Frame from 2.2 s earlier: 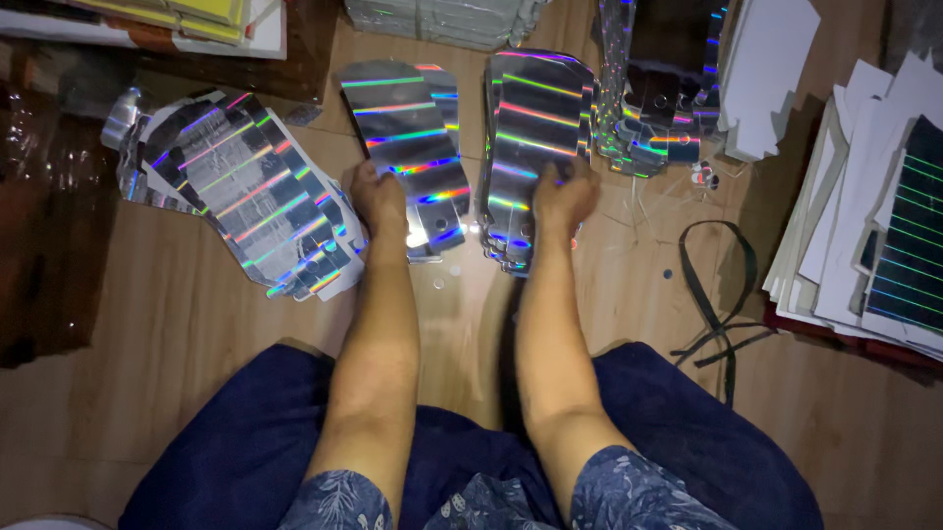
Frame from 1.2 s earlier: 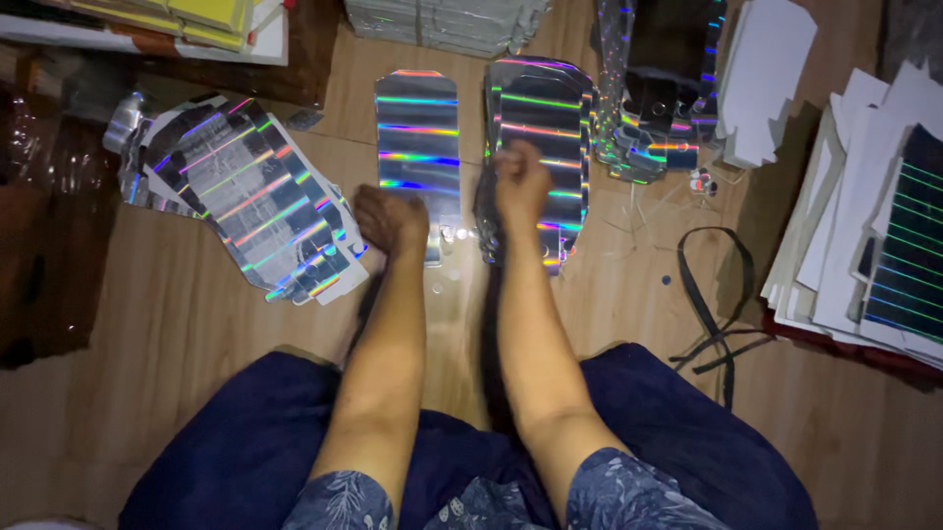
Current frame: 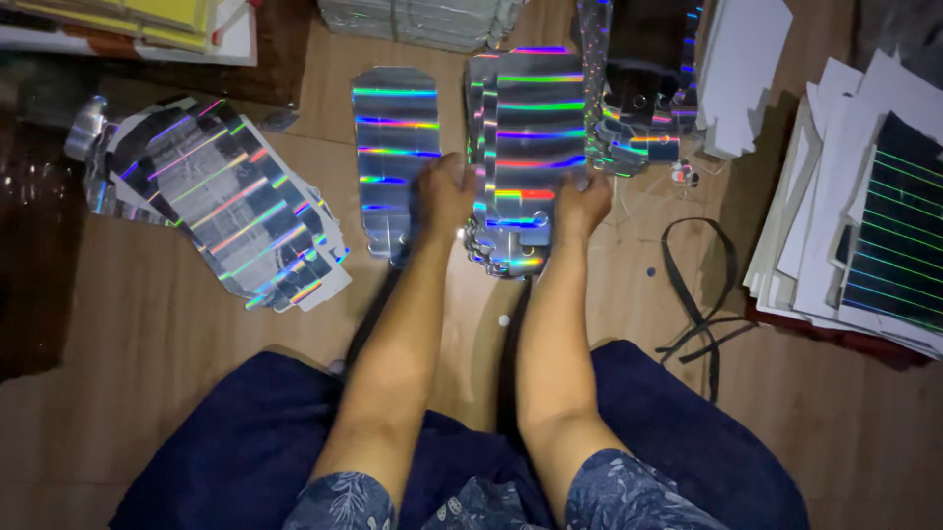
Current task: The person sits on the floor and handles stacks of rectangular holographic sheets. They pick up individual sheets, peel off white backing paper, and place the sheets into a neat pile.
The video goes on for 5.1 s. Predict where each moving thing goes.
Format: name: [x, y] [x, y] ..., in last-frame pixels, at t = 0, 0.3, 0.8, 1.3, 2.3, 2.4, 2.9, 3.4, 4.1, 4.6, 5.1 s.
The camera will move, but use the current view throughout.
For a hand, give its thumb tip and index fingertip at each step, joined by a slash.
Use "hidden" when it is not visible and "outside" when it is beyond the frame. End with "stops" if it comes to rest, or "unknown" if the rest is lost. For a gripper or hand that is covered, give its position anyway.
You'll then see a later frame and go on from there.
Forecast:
holographic die-cut sheet: [398, 159] [398, 159] [404, 146] [431, 130] [528, 133] [533, 145] [533, 145] [533, 145] [533, 145] [533, 145] hidden
holographic die-cut sheet: hidden hidden hidden hidden [412, 163] [412, 163] [412, 163] [412, 163] [418, 130] [481, 3] [540, 137]
left hand: [471, 170]/[456, 160] [416, 190]/[347, 178] [381, 191]/[364, 178] [398, 163]/[390, 156] [502, 141]/[471, 115] [477, 128]/[457, 106] [405, 177]/[385, 160] [406, 196]/[372, 180] [388, 159]/[368, 147] [420, 48]/[414, 34] [506, 152]/[489, 129]
right hand: [565, 174]/[581, 167] [551, 172]/[580, 164] [406, 194]/[441, 172] [452, 167]/[478, 149] [520, 125]/[539, 113] [486, 125]/[503, 112] [420, 173]/[435, 137] [466, 191]/[464, 160] [408, 171]/[446, 144] [500, 65]/[513, 48] [566, 149]/[586, 127]

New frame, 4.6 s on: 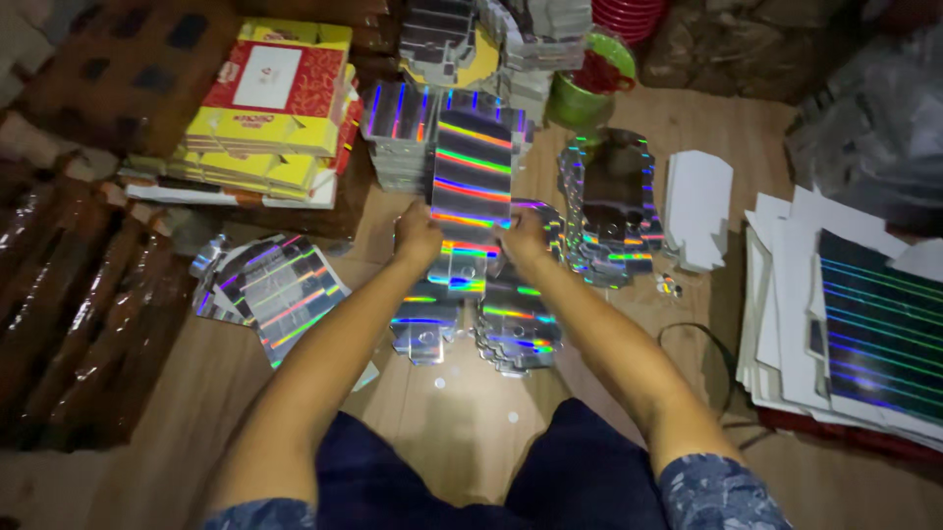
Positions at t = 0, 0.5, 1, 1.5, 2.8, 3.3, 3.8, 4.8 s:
holographic die-cut sheet: [471, 194] [529, 279] [529, 293] [529, 293] hidden hidden hidden hidden
holographic die-cut sheet: [424, 302] [424, 302] [424, 302] [422, 292] [518, 289] [518, 289] [518, 289] hidden
holographic die-cut sheet: hidden hidden hidden hidden [414, 298] [414, 298] [456, 266] [508, 226]
left hand: [433, 224]/[429, 216] [504, 292]/[489, 276] [426, 330]/[379, 328] [397, 315]/[397, 317] [416, 322]/[381, 320] [409, 324]/[394, 316] [434, 274]/[431, 275] [445, 259]/[448, 254]
right hand: [493, 231]/[502, 219] [555, 288]/[570, 270] [452, 317]/[469, 301] [432, 325]/[457, 318] [477, 288]/[489, 271] [425, 330]/[446, 307] [476, 266]/[496, 252] [538, 256]/[535, 258]

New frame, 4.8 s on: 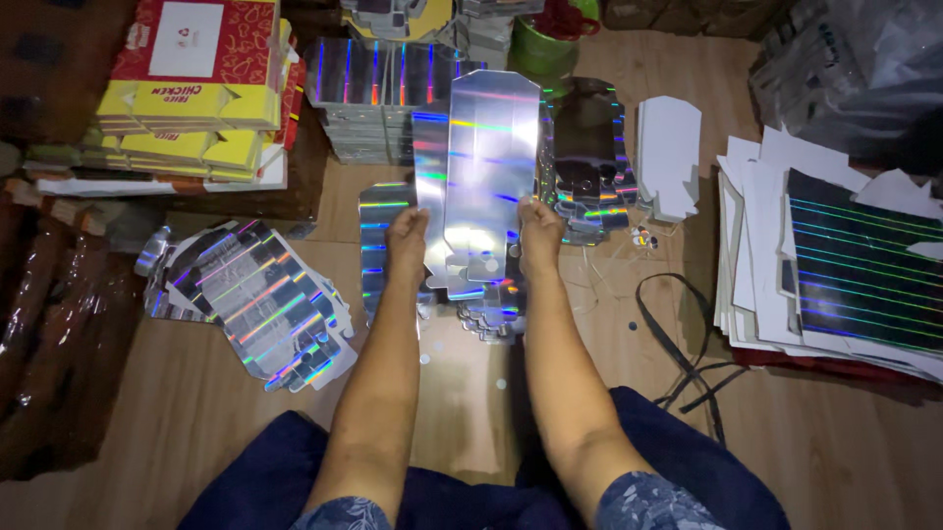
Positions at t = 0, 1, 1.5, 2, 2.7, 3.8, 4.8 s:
holographic die-cut sheet: [491, 174] [479, 210] [490, 220] [502, 217] [508, 234] [501, 259] [501, 259]
holographic die-cut sheet: [439, 194] [471, 210] [480, 223] [488, 218] [446, 208] [483, 183] [484, 174]
left hand: [426, 211]/[428, 207] [479, 205]/[477, 212] [483, 218]/[480, 234] [499, 212]/[494, 219] [446, 202]/[438, 211] [446, 185]/[441, 184] [481, 217]/[488, 197]
right hand: [521, 205]/[518, 207] [480, 221]/[485, 220] [486, 242]/[489, 234] [507, 227]/[503, 226] [551, 238]/[550, 239] [545, 196]/[535, 200] [487, 198]/[482, 184]

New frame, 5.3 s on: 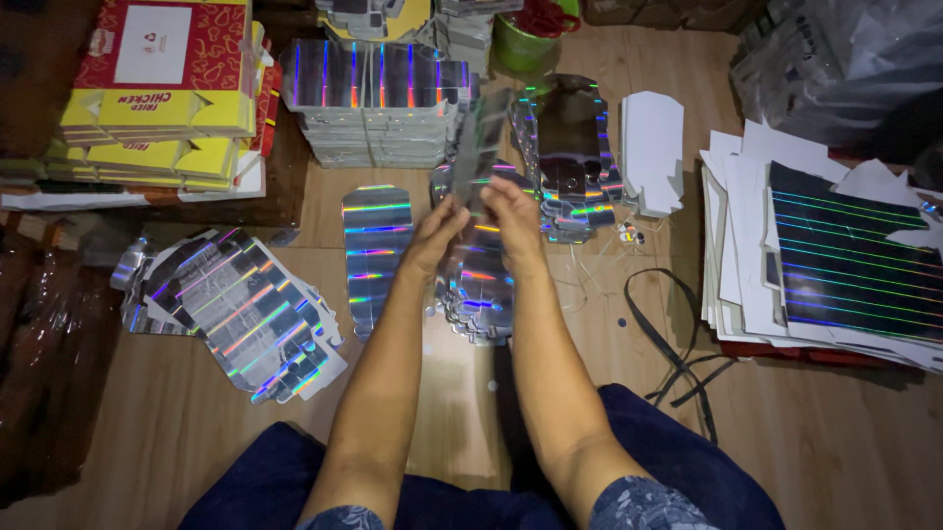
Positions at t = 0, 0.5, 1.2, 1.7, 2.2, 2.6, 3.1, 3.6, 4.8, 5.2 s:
holographic die-cut sheet: [479, 169] [488, 239] [500, 239] [500, 239] hidden hidden hidden hidden hidden hidden
holographic die-cut sheet: [379, 261] [379, 261] [379, 261] [391, 208] [485, 229] [482, 238] [492, 238] [492, 238] hidden hidden
holographic die-cut sheet: hidden hidden hidden hidden [379, 259] [379, 259] [379, 259] [400, 205] [481, 234] [481, 234]
left hand: [464, 213]/[464, 195] [476, 232]/[453, 227] [390, 290]/[357, 284] [375, 232]/[370, 229] [454, 246]/[445, 239] [444, 250]/[423, 249] [379, 286]/[352, 287] [374, 230]/[374, 226] [382, 289]/[352, 288] [378, 281]/[371, 281]
right hand: [486, 196]/[486, 182] [528, 235]/[533, 231] [396, 292]/[414, 269] [421, 223]/[446, 205] [511, 258]/[527, 247] [495, 236]/[528, 221] [395, 303]/[407, 288] [427, 230]/[447, 213] [401, 290]/[441, 262] [399, 289]/[430, 270]

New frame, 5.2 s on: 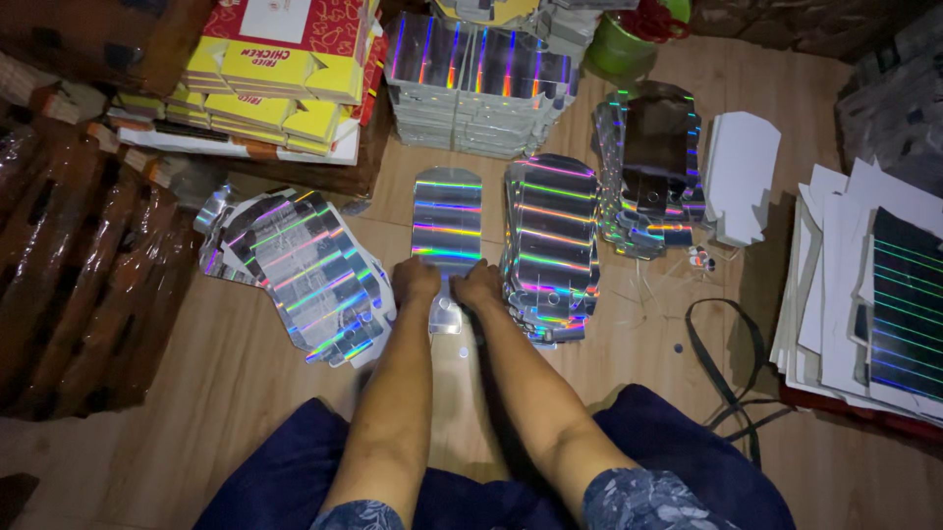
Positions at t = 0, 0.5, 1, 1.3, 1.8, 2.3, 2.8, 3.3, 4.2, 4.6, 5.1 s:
holographic die-cut sheet: [446, 244] [433, 235] [440, 213] [491, 209] [493, 181] [489, 171] [528, 215] [547, 238] [557, 238] stops
holographic die-cut sheet: hidden [460, 234] [481, 220] [498, 209] [524, 191] [537, 194] [537, 261] hidden hidden hidden hidden
holographic die-cut sheet: hidden hidden hidden [437, 243] [437, 243] [437, 243] [437, 243] [437, 243] [438, 238] [447, 186] [457, 230]
left hand: [431, 265]/[423, 264] [419, 255]/[403, 262] [431, 217]/[412, 218] [496, 196]/[493, 195] [491, 190]/[503, 186] [489, 188]/[498, 184] [528, 207]/[490, 194] [501, 216]/[487, 210] [432, 263]/[407, 265] [460, 209]/[429, 202] [451, 233]/[459, 242]
right hand: [451, 278]/[483, 263] [447, 256]/[463, 256] [478, 220]/[476, 217] [502, 213]/[496, 205] [549, 210]/[545, 203] [571, 219]/[574, 224] [560, 216]/[553, 225] [568, 253]/[592, 254] [458, 254]/[475, 240] [468, 221]/[466, 208] [452, 249]/[452, 247]

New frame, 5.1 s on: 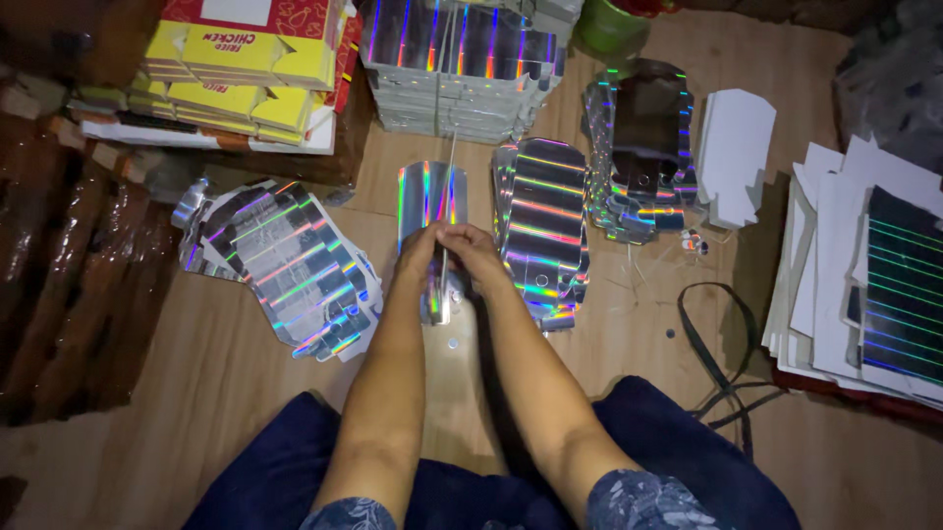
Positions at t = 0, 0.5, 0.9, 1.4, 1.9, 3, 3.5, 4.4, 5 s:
holographic die-cut sheet: [445, 213] [427, 220] [436, 210] [441, 214] [437, 217] [442, 218] [439, 221] [449, 201] [298, 260]
holographic sheet with lengthwise stripes: hidden [443, 220] [472, 204] [534, 219] [546, 219] stops
scuffed grey holographic sheet: hidden hidden hidden hidden [443, 216] [493, 181] [506, 157] [395, 213] [293, 267]
left hand: [441, 218]/[450, 227] [425, 210]/[427, 214] [436, 210]/[430, 207] [445, 214]/[439, 210] [441, 217]/[442, 221] [450, 220]/[446, 199] [446, 219]/[443, 199] [380, 249]/[382, 236] [317, 287]/[317, 292]
right hand: [442, 234]/[443, 232] [451, 233]/[447, 231] [483, 223]/[504, 191] [548, 212]/[556, 203] [446, 234]/[442, 237] [515, 213]/[529, 187] [529, 203]/[532, 187] [463, 211]/[462, 205] [374, 263]/[377, 251]

